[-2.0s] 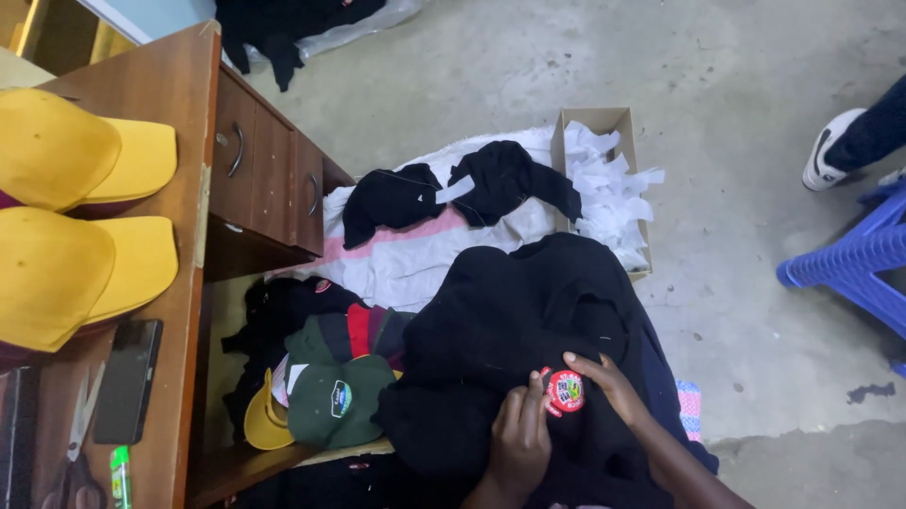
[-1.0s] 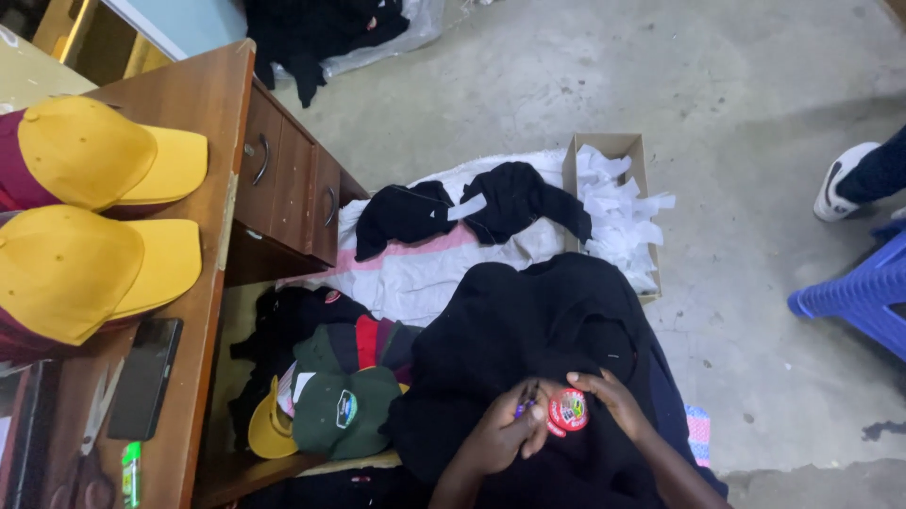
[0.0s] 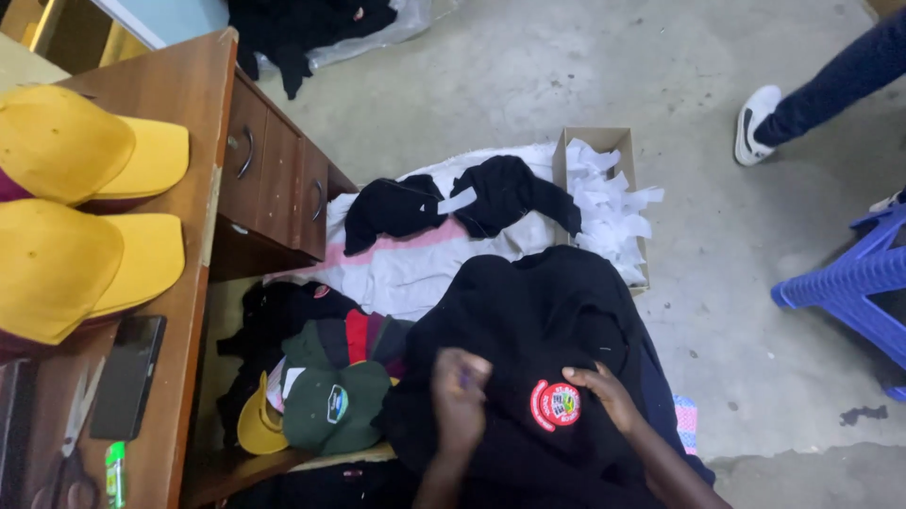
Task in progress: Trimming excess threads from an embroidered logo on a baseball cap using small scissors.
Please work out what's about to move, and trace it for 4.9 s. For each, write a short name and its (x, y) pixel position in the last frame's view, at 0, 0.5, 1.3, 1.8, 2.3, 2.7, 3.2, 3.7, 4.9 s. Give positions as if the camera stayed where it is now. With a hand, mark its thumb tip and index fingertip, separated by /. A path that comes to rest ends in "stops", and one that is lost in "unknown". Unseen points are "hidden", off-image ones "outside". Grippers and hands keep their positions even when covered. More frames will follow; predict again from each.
small purple-handled thread snips: (466, 376) (490, 385) (533, 402) (528, 400) (535, 398) (524, 405) (533, 411) (536, 415) (542, 409)
left hand: (485, 369)/(482, 373) (476, 377)/(469, 341) (538, 411)/(537, 382) (530, 411)/(536, 384) (531, 404)/(542, 386) (533, 411)/(533, 385) (542, 421)/(535, 396) (547, 421)/(540, 399) (554, 417)/(546, 391)
right hand: (574, 378)/(569, 373) (582, 375)/(565, 376) (582, 375)/(571, 364) (581, 373)/(577, 367) (578, 374)/(565, 370) (576, 380)/(577, 365) (577, 380)/(594, 367) (576, 380)/(577, 369) (580, 381)/(565, 365)

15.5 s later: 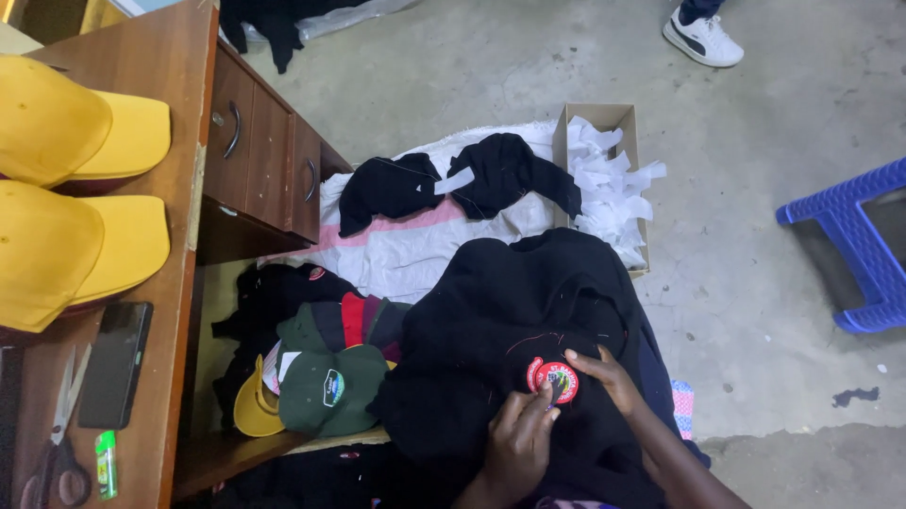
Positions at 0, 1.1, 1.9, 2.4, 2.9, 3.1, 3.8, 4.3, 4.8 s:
right hand: (573, 388)/(567, 356) (576, 355)/(564, 354) (576, 385)/(572, 355) (575, 382)/(569, 354) (578, 388)/(570, 360) (573, 373)/(565, 356) (576, 387)/(569, 359) (575, 361)/(565, 357) (572, 385)/(568, 355)

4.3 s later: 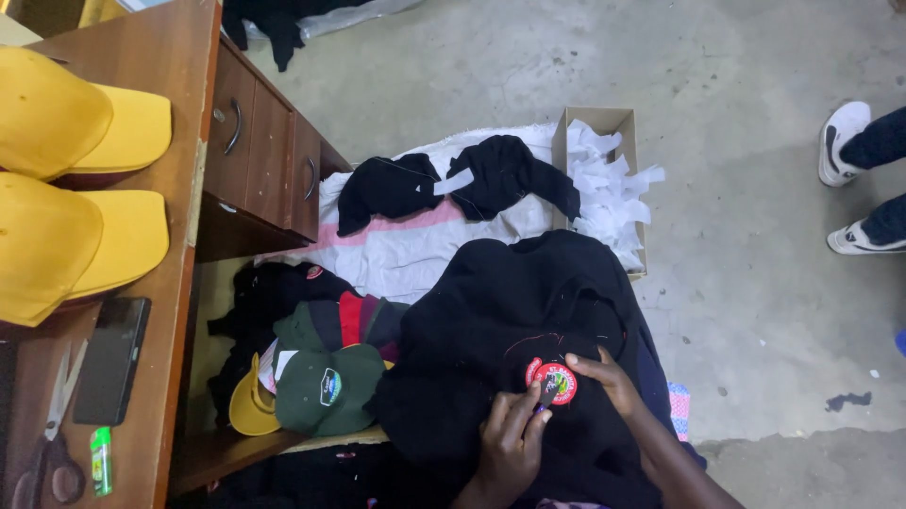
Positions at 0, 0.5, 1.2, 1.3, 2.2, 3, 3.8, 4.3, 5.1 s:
small purple-handled thread snips: (544, 399) (550, 401) (525, 397) (525, 395) (535, 390) (537, 389) (540, 390) (533, 384) (535, 380)
left hand: (545, 414)/(539, 385) (545, 415)/(548, 389) (535, 407)/(540, 380) (537, 405)/(540, 380) (539, 400)/(542, 374) (532, 399)/(535, 375) (537, 399)/(541, 378) (529, 396)/(535, 371) (533, 385)/(539, 373)
right hand: (570, 364)/(561, 360) (567, 388)/(563, 358) (572, 384)/(564, 356) (574, 383)/(563, 359) (584, 402)/(556, 357) (576, 403)/(551, 350) (577, 402)/(554, 361) (581, 379)/(563, 348) (580, 382)/(556, 353)

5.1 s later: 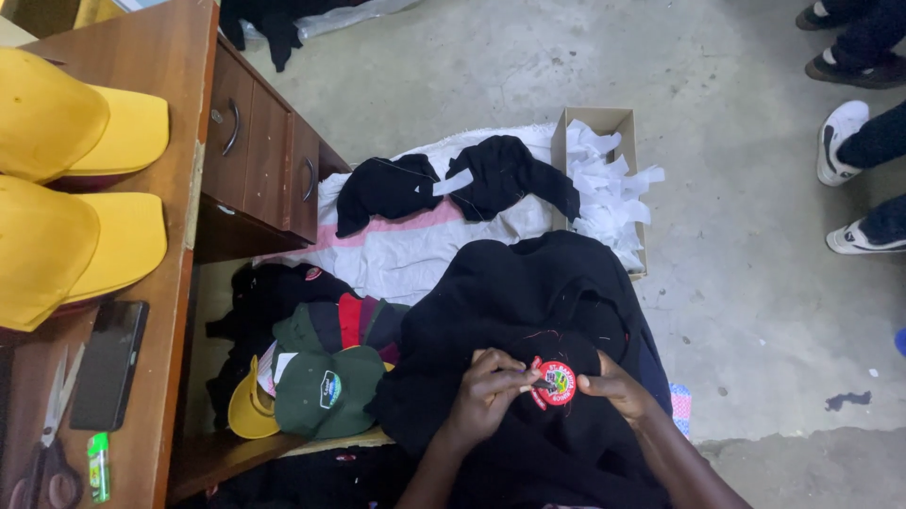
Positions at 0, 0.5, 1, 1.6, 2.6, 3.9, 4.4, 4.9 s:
small purple-handled thread snips: (534, 383) (537, 386) (535, 386) (531, 380) (543, 389) (529, 389) (468, 339) (511, 376)
left hand: (532, 389)/(538, 376) (532, 393)/(542, 377) (528, 394)/(534, 373) (529, 388)/(533, 373) (540, 403)/(547, 380) (540, 399)/(538, 375) (484, 346)/(469, 304) (531, 374)/(533, 344)
right hand: (579, 385)/(555, 355) (577, 384)/(551, 354) (576, 383)/(553, 354) (573, 378)/(553, 352) (577, 369)/(564, 356) (578, 366)/(583, 347) (581, 359)/(567, 351) (578, 366)/(565, 348)

